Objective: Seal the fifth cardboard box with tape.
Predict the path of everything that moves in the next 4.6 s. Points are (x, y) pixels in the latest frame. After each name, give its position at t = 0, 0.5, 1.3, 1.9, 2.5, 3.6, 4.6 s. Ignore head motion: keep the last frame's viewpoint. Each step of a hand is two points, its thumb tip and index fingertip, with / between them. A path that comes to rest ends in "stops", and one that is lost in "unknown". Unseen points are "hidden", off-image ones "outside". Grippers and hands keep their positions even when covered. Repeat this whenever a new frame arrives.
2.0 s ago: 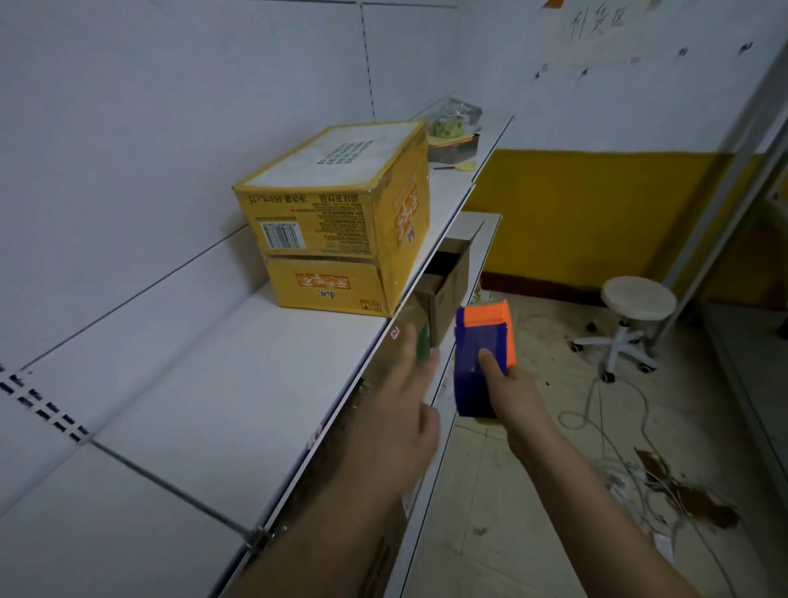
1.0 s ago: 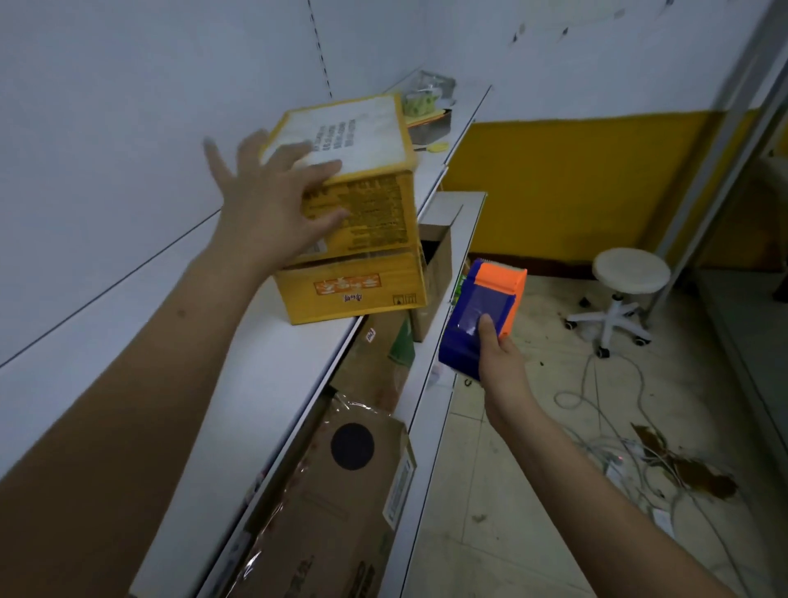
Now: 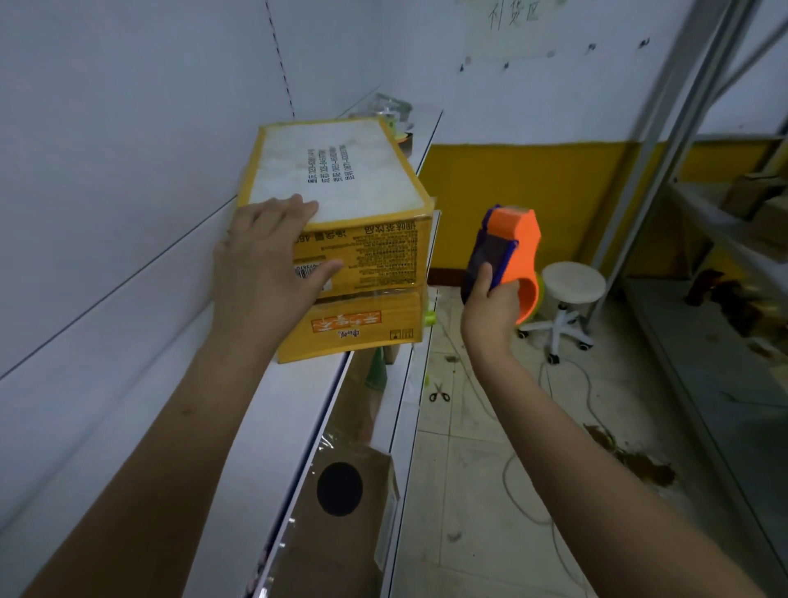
yellow printed cardboard box: (339, 237) (343, 233) (340, 235) (338, 234) (333, 215) (341, 197) (310, 203)
blue and orange tape dispenser: (505, 261) (458, 268) (433, 322) (431, 313) (459, 346) (513, 314) (475, 307)
left hand: (340, 260)/(310, 202) (348, 259)/(320, 204) (345, 251)/(315, 198) (340, 242)/(309, 192) (367, 212)/(327, 185) (398, 169)/(389, 145) (463, 277)/(477, 274)
right hand: (489, 266)/(486, 279) (434, 269)/(442, 280) (414, 309)/(428, 298) (409, 299)/(402, 307) (451, 328)/(454, 343) (512, 284)/(502, 309) (469, 273)/(463, 304)

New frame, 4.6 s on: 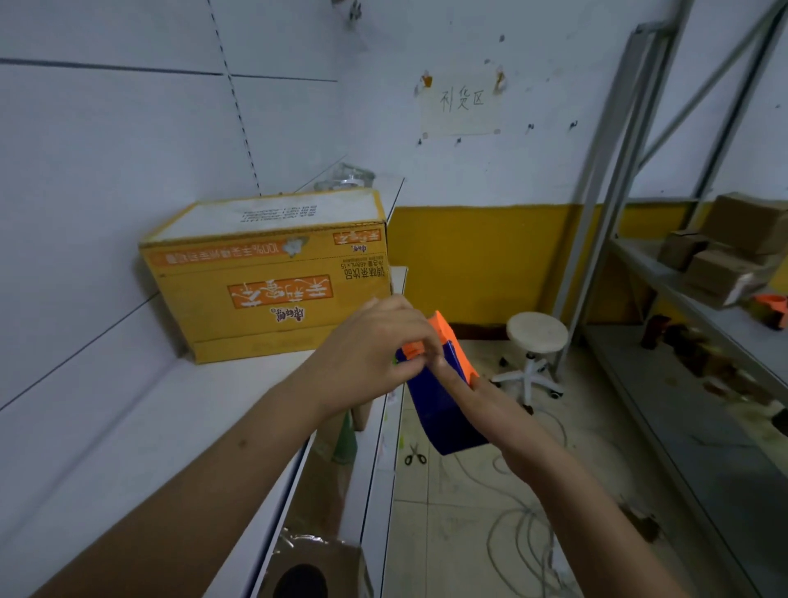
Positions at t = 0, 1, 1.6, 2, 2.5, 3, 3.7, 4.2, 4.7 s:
blue and orange tape dispenser: (441, 385) (452, 440) (429, 330) (424, 321) (422, 320) (414, 318) (411, 315) (433, 382) (424, 397)
left hand: (426, 355)/(440, 353) (416, 285)/(415, 280) (402, 192)/(398, 192) (391, 190)/(380, 202) (378, 198)/(371, 208) (400, 227)/(413, 225) (388, 227)/(390, 194) stops
right hand: (431, 353)/(429, 380) (445, 443)/(450, 455) (426, 327)/(423, 342) (426, 312)/(417, 328) (428, 309)/(413, 326) (413, 307)/(404, 326) (408, 306)/(406, 324) (425, 367)/(437, 388) (411, 380)/(421, 401)

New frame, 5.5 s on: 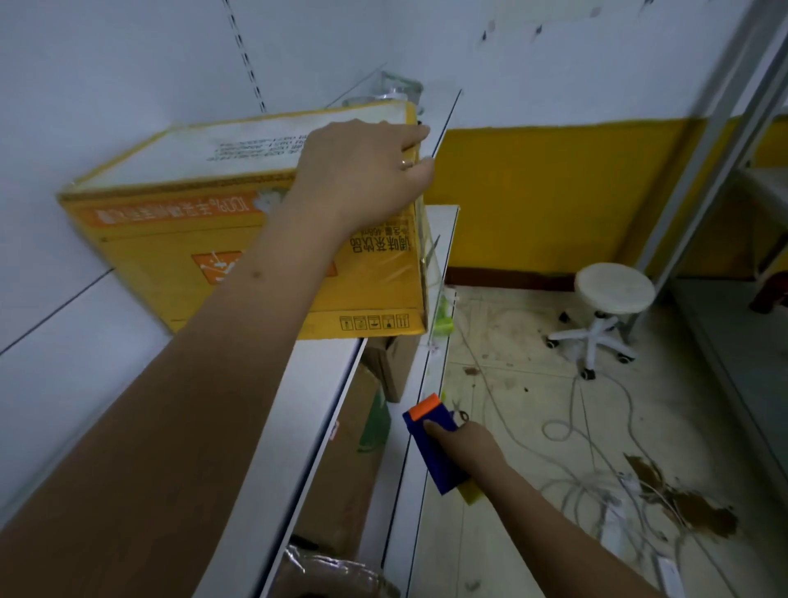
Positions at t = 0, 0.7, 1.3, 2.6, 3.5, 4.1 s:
yellow printed cardboard box: (252, 226) (257, 228) (274, 219) (281, 225) (278, 222) (285, 222)
blue and orange tape dispenser: (440, 445) (526, 319) (474, 119) (421, 157) (419, 163) (463, 245)
left hand: (434, 150)/(431, 108) (422, 219)/(367, 117) (424, 319)/(308, 275) (377, 322)/(393, 326) (404, 320)/(412, 318) (399, 326)/(406, 318)
right hand: (426, 421)/(450, 446) (520, 295)/(527, 344) (466, 106)/(488, 160) (411, 134)/(438, 176) (411, 135)/(430, 180) (460, 238)/(469, 272)

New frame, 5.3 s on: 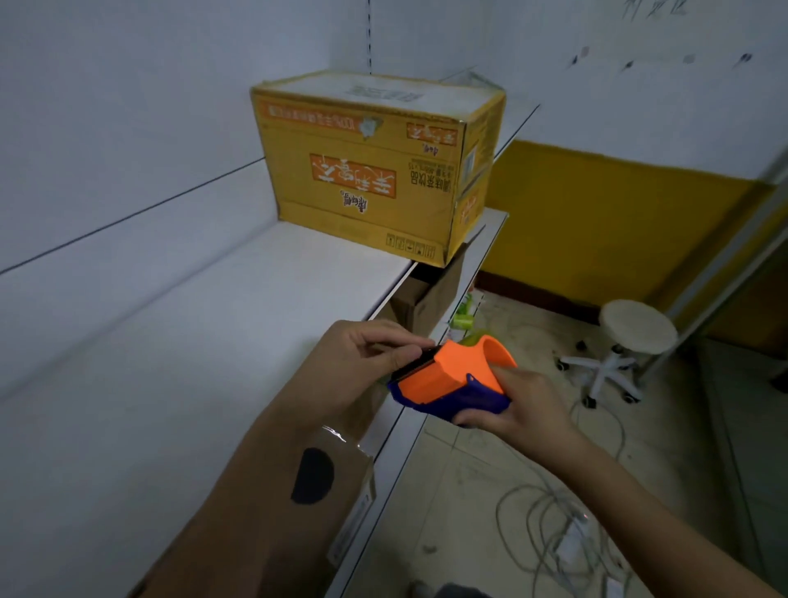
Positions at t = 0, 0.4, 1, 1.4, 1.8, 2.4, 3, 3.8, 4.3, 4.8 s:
yellow printed cardboard box: (378, 163) (378, 163) (378, 163) (378, 163) (378, 163) (378, 163) (400, 162) (443, 157) (443, 157) (450, 155)
blue and orange tape dispenser: (453, 380) (448, 388) (508, 343) (495, 324) (488, 325) (494, 343) (511, 294) (510, 273) (515, 264) (564, 128)
left hand: (413, 348)/(429, 335) (413, 347)/(425, 336) (459, 299)/(443, 259) (513, 367)/(519, 306) (519, 391)/(514, 318) (505, 389)/(510, 338) (477, 129)/(457, 80) (427, 244)/(409, 199) (455, 214)/(460, 204) (485, 111)/(473, 75)
right hand: (457, 410)/(473, 392) (459, 413)/(460, 386) (508, 343)/(524, 348) (517, 293)/(497, 339) (494, 307)/(478, 334) (496, 325)/(482, 349) (516, 273)/(501, 295) (523, 258)/(511, 269) (525, 258)/(518, 268) (566, 117)/(554, 123)

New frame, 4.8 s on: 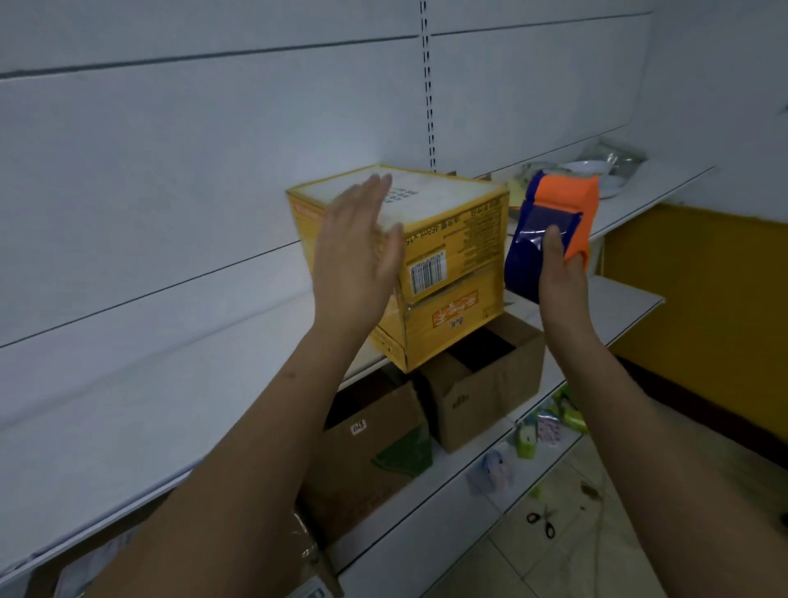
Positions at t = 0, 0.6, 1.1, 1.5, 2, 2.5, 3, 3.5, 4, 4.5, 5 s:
yellow printed cardboard box: (404, 259) (331, 294) (280, 294) (232, 298) (97, 360) (15, 436) outside outside outside outside outside
blue and orange tape dispenser: (550, 237) (502, 266) (410, 186) (371, 177) (247, 199) (115, 198) (219, 270) (103, 321) outside outside outside
left hand: (395, 227)/(389, 190) (315, 386)/(269, 334) (187, 335)/(165, 321) (81, 424)/(73, 384) outside outside outside outside outside outside outside
right hand: (550, 225)/(539, 230) (508, 251)/(497, 258) (423, 175)/(405, 182) (394, 179)/(369, 177) (300, 204)/(238, 194) (165, 199)/(106, 192) (229, 264)/(215, 260) (111, 313)/(96, 310) outside outside outside

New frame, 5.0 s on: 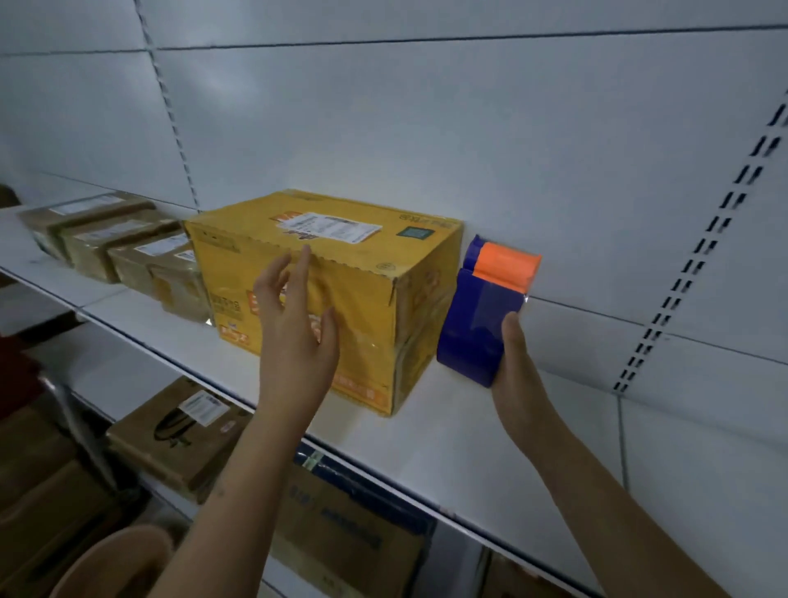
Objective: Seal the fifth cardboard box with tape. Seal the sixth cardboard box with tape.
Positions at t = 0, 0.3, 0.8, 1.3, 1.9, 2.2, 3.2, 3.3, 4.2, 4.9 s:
blue and orange tape dispenser: (486, 311) (643, 390) hidden hidden hidden hidden hidden hidden hidden hidden
left hand: (325, 304)/(302, 247) (491, 431)/(501, 400) outside unknown
right hand: (499, 308)/(467, 300) (681, 412)/(604, 380) unknown

